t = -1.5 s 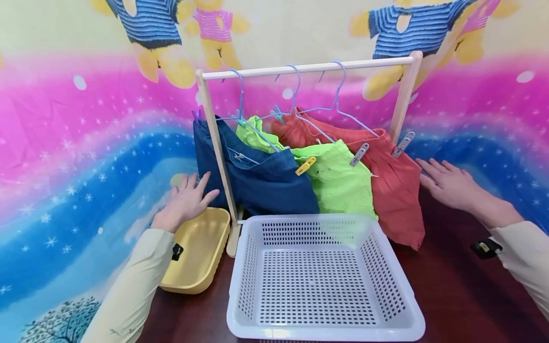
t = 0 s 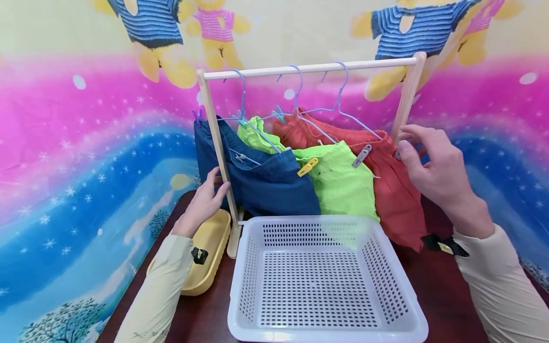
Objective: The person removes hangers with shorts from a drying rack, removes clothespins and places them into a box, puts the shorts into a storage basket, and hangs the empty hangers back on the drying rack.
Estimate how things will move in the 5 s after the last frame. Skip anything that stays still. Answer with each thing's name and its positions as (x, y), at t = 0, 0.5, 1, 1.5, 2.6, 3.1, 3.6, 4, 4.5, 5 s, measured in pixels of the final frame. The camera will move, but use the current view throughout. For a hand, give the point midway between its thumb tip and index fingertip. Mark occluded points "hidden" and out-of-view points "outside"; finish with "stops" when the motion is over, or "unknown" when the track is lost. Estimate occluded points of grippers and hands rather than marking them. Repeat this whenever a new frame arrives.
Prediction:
dark blue shorts: (263, 183) (263, 183) (263, 183) (263, 183) (263, 183) (266, 181) (274, 180) (281, 176) (290, 172) (299, 169)
blue wire hanger: (243, 122) (243, 122) (243, 122) (243, 122) (242, 123) (241, 123) (241, 122) (245, 118) (254, 113) (274, 107)
purple clothespin: (198, 116) (198, 116) (198, 116) (198, 116) (198, 116) (190, 127) (197, 133) (203, 137) (209, 137) (225, 132)
yellow clothespin: (308, 167) (308, 167) (308, 167) (308, 167) (301, 168) (312, 154) (319, 145) (328, 134) (345, 120) (375, 115)
right hand: (408, 136) (371, 146) (335, 166) (315, 173) (302, 186) (310, 172) (319, 159) (328, 149) (346, 134) (375, 130)

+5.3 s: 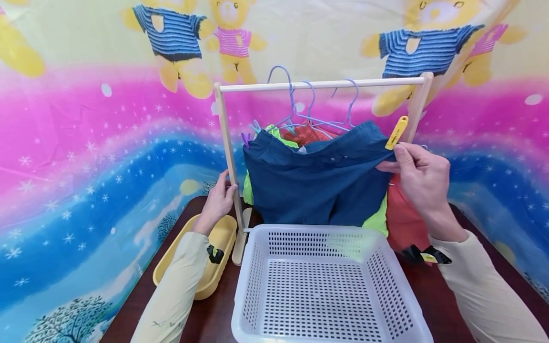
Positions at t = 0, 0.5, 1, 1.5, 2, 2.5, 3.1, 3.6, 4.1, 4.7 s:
dark blue shorts: (317, 177) (329, 178) (332, 182) (337, 194) (338, 206) (336, 214) (333, 218) (331, 224) (328, 229) (327, 233)
blue wire hanger: (294, 117) (310, 115) (308, 118) (309, 134) (306, 157) (304, 167) (302, 176) (303, 180) (305, 193) (310, 193)
purple clothespin: (246, 140) (258, 135) (251, 139) (248, 158) (242, 180) (239, 191) (237, 203) (234, 214) (229, 215) (228, 215)
yellow clothespin: (396, 132) (418, 136) (428, 137) (439, 152) (441, 167) (437, 176) (434, 185) (424, 185) (422, 199) (421, 206)
left hand: (236, 176) (236, 176) (236, 175) (236, 176) (233, 178) (228, 184) (235, 195) (237, 207) (230, 213) (229, 216)
right hand: (397, 145) (415, 149) (426, 151) (437, 164) (439, 179) (435, 190) (431, 198) (422, 198) (419, 209) (422, 223)

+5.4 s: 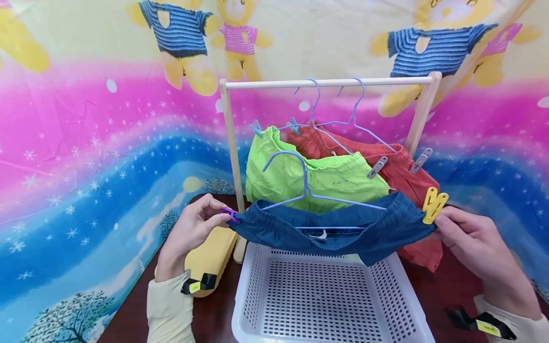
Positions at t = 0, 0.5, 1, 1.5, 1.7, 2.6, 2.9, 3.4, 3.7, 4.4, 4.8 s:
purple clothespin: (229, 214) (223, 208) (215, 195) (214, 197) (214, 200) (217, 216) (217, 218) (209, 221) (213, 224) (210, 233) (208, 233)
left hand: (229, 216) (217, 211) (215, 198) (215, 197) (216, 199) (219, 214) (219, 217) (212, 220) (214, 225) (214, 225) (213, 206)
right hand: (434, 221) (436, 210) stops

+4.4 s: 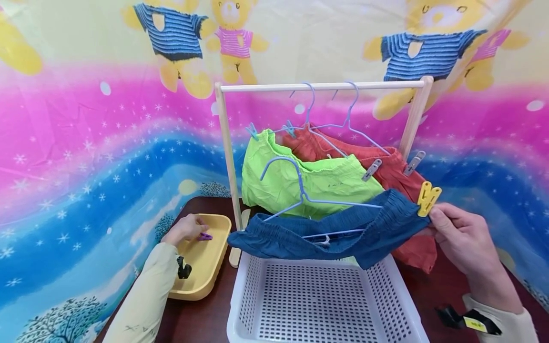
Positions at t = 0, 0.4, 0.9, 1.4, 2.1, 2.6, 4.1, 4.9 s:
dark blue shorts: (330, 235) (330, 234) (329, 234) (329, 234) (329, 233) (329, 233) (334, 247) (339, 246)
blue wire hanger: (304, 199) (302, 199) (301, 198) (302, 196) (302, 194) (302, 193) (291, 205) (285, 209)
yellow clothespin: (428, 199) (427, 198) (425, 197) (424, 197) (425, 195) (424, 196) (413, 200) (408, 202)
left hand: (210, 228) (208, 208) (216, 190) (227, 180) (255, 190) (302, 200) (406, 193) (420, 192)
right hand: (429, 212) (427, 210) (427, 209) (426, 208) (426, 208) (425, 207) (415, 213) (411, 215)

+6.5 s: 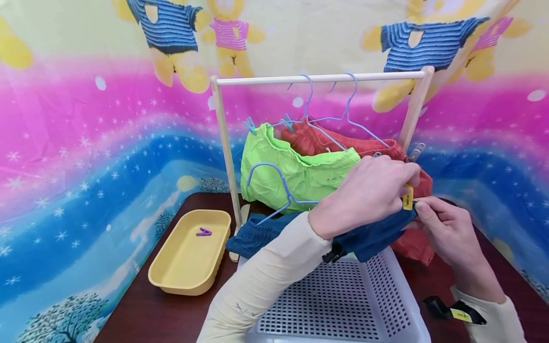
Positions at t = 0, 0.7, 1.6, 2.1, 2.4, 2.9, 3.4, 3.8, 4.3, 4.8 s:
dark blue shorts: (343, 240) (334, 237) (334, 241) (329, 235) (330, 233) stops
blue wire hanger: (291, 201) (290, 201) (289, 185) (292, 190) (294, 192) (297, 198) stops
yellow clothespin: (407, 198) (397, 181) (369, 196) (331, 214) (312, 217) (275, 229) (233, 222) (218, 217) (208, 225) (207, 232)
left hand: (416, 190) (400, 175) (367, 192) (324, 211) (303, 217) (265, 228) (225, 223) (210, 220) (204, 225) (203, 233)
right hand: (415, 207) (414, 206) (419, 205) (419, 204) (421, 204) stops

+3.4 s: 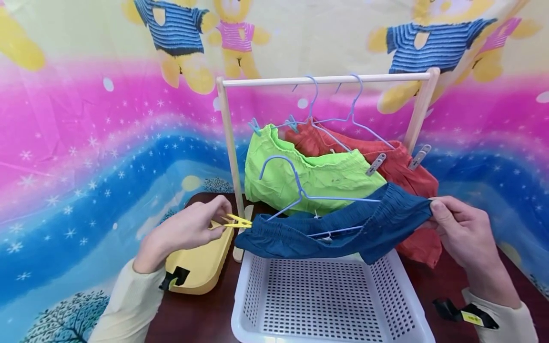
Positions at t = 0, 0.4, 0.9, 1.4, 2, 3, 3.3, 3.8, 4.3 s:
yellow clothespin: (238, 222) (222, 217) (213, 225) (211, 232) (209, 240) (204, 241) stops
left hand: (229, 223) (214, 220) (209, 225) (208, 233) (207, 240) (229, 218) (241, 221) (258, 220) (266, 222)

